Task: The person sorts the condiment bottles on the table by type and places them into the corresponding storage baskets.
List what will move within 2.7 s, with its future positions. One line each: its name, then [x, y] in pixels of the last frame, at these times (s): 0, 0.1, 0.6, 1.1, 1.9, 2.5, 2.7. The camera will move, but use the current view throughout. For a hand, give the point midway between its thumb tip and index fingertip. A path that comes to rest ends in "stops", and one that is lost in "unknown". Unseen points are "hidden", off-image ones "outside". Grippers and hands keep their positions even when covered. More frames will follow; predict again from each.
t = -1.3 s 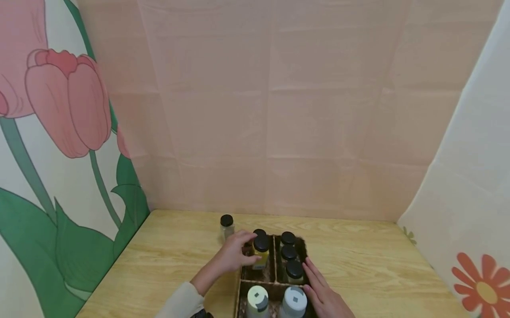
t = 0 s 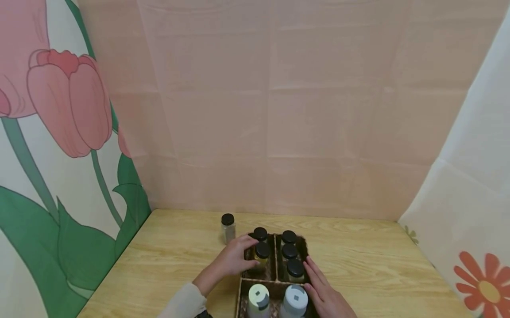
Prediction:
left hand: [273, 252] [272, 251] [269, 250] [270, 251] [269, 247] [248, 227] [244, 224]

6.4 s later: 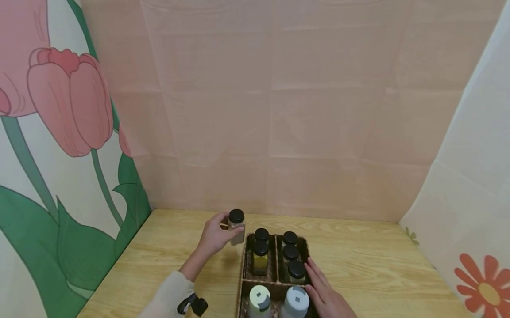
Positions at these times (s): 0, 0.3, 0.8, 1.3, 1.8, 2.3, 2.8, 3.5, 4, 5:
black-lidded jar of pale spice: [237, 227] [238, 230] [242, 235] [247, 242] [252, 249] [257, 258] [258, 262] [258, 267] [260, 268] [261, 271]
left hand: [254, 223] [256, 225] [259, 230] [265, 237] [270, 245] [275, 254] [275, 262] [276, 265] stops

